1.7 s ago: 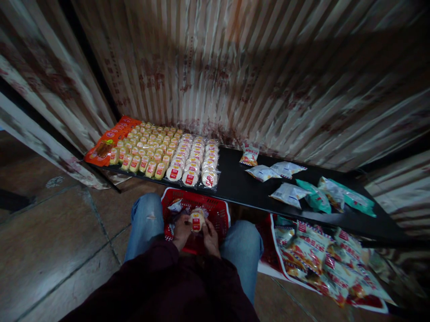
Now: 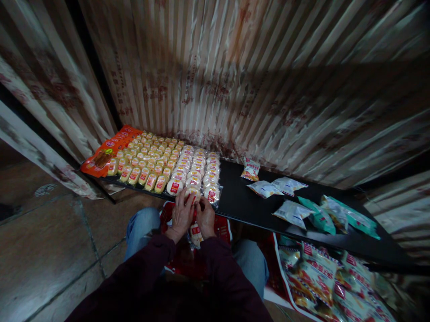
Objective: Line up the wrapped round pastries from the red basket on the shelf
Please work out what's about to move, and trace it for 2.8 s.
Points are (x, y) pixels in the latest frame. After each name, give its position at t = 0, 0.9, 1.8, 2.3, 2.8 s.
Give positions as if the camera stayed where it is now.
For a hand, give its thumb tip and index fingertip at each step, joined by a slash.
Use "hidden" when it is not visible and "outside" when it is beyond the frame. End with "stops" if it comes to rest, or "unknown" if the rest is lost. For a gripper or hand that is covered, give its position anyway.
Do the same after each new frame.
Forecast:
left hand: (191, 205)/(194, 194) (194, 202)/(196, 192) (195, 198)/(197, 189) stops
right hand: (198, 202)/(197, 197) (208, 200)/(211, 191) stops

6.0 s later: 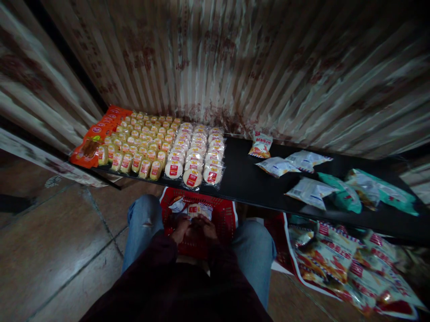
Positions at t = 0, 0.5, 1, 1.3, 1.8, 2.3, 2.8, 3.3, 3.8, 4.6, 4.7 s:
wrapped round white pastry with red label: (195, 212) (196, 214) (196, 216) (197, 217) (199, 220) (201, 222) (202, 223) (204, 223) (204, 221) (197, 222) (197, 221)

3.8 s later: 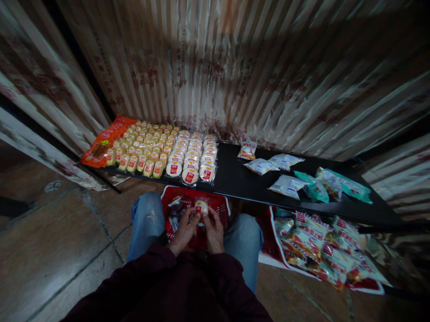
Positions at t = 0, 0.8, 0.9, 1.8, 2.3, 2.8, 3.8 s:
left hand: (200, 216)/(198, 211) (194, 212)/(196, 211) (193, 210)/(195, 211) (191, 211)/(194, 210) (195, 213)/(196, 210) (199, 218)/(198, 212) (190, 210)/(187, 200)
right hand: (204, 214)/(206, 207) (201, 218)/(200, 211) (203, 218)/(201, 211) (206, 219)/(202, 213) (204, 218)/(201, 211) (204, 214)/(199, 210) (198, 209)/(197, 204)

